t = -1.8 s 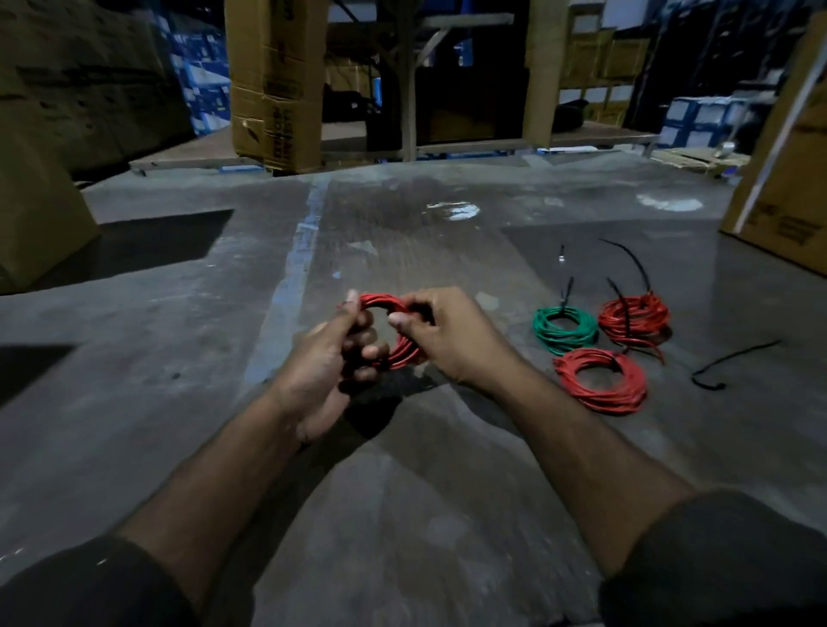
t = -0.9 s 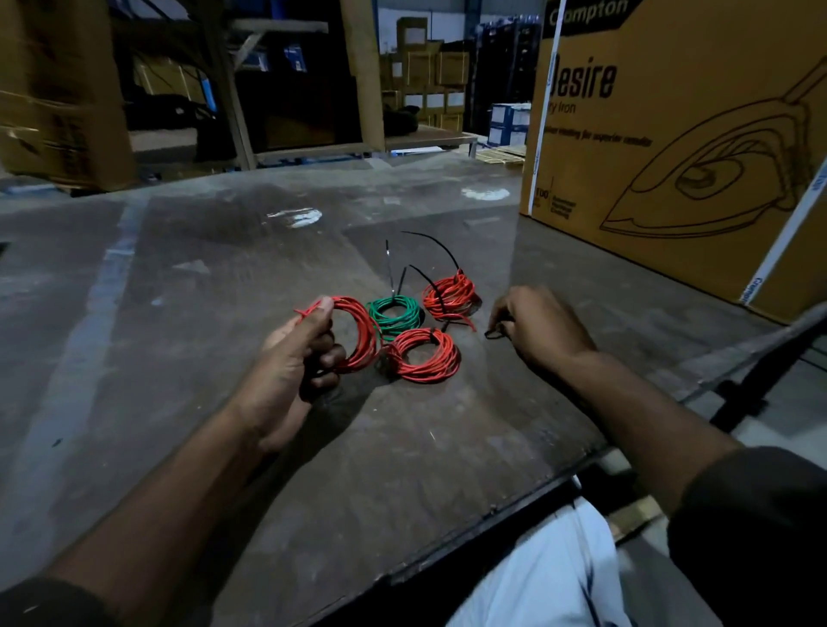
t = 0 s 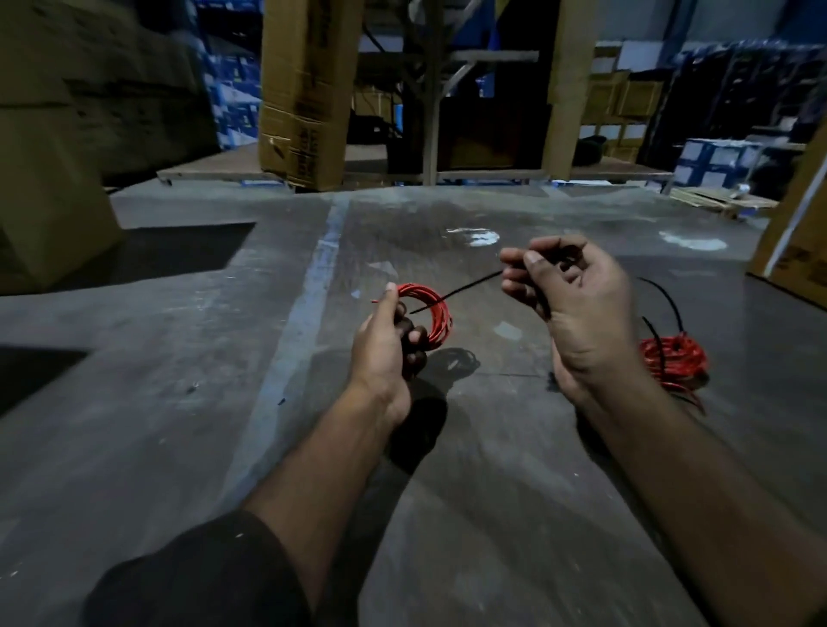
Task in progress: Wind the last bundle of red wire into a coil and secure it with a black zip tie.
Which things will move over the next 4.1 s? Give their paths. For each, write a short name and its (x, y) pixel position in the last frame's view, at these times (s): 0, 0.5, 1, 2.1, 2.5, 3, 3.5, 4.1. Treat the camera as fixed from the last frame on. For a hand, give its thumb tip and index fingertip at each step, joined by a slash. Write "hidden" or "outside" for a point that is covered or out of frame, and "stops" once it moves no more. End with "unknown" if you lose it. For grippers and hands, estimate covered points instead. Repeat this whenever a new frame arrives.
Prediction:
red wire coil: (419, 317) (417, 319) (408, 314) (432, 337) (443, 343) (454, 351) stops
black zip tie: (485, 279) (490, 308) (473, 327) (427, 340) (450, 349) (483, 349) stops
left hand: (397, 282)/(404, 309) (401, 284)/(411, 307) (394, 282)/(410, 304) (413, 295)/(443, 300) (412, 294)/(456, 309) (453, 311)/(471, 322) stops
right hand: (532, 254)/(535, 247) (537, 292)/(545, 296) (512, 317)/(524, 325) (463, 334)/(474, 337) (504, 299)/(492, 309) (517, 296)/(492, 294) (498, 311)/(494, 304) (501, 310)/(496, 300)

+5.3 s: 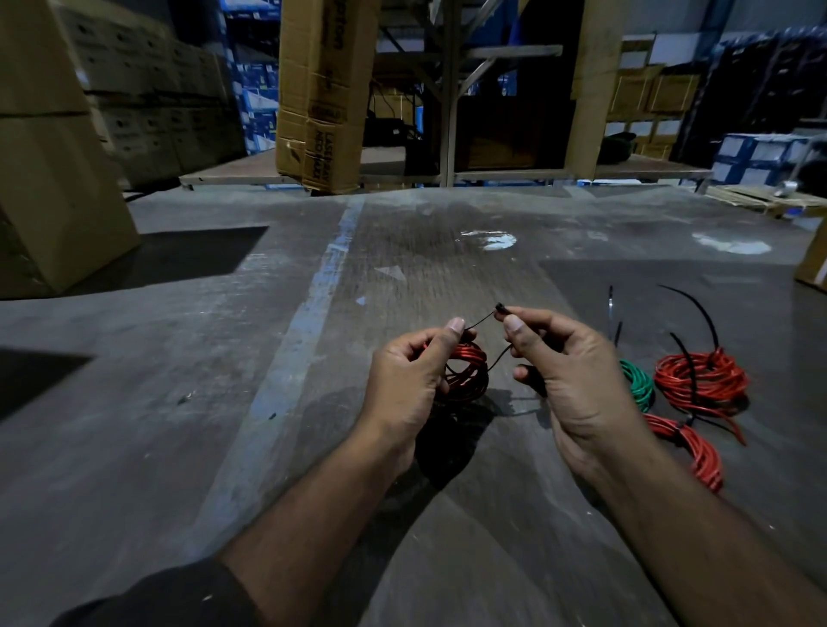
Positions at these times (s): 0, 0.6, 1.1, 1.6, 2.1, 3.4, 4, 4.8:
red wire coil: (459, 371) (460, 370) (461, 371) (462, 372) (463, 372) (467, 372) (475, 379) (463, 381)
black zip tie: (490, 368) (491, 368) (492, 368) (493, 369) (494, 368) (491, 361) (499, 356) (509, 361)
left hand: (456, 322)/(473, 338) (456, 321)/(474, 340) (458, 321)/(475, 338) (459, 320)/(478, 339) (458, 321)/(476, 339) (465, 327)/(479, 342) (479, 340)/(493, 345) (474, 340)/(482, 364)
right hand: (508, 322)/(503, 313) (510, 322)/(502, 311) (508, 322)/(503, 311) (507, 323)/(500, 313) (508, 321)/(502, 311) (489, 338)/(489, 342) (504, 326)/(497, 317) (598, 315)/(599, 312)

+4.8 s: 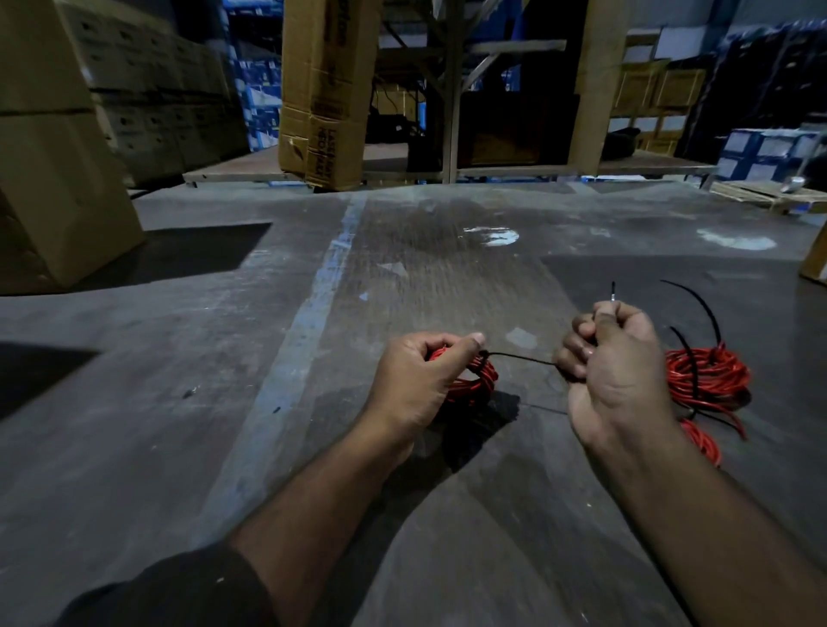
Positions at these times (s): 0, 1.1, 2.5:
red wire coil: (465, 375) (417, 361) (562, 388)
black zip tie: (510, 356) (449, 362) (566, 313)
left hand: (475, 335)/(484, 358) (406, 289)/(398, 349) (549, 373)/(549, 395)
right hand: (600, 309)/(601, 306) (451, 362)/(466, 387) (614, 384)/(614, 374)

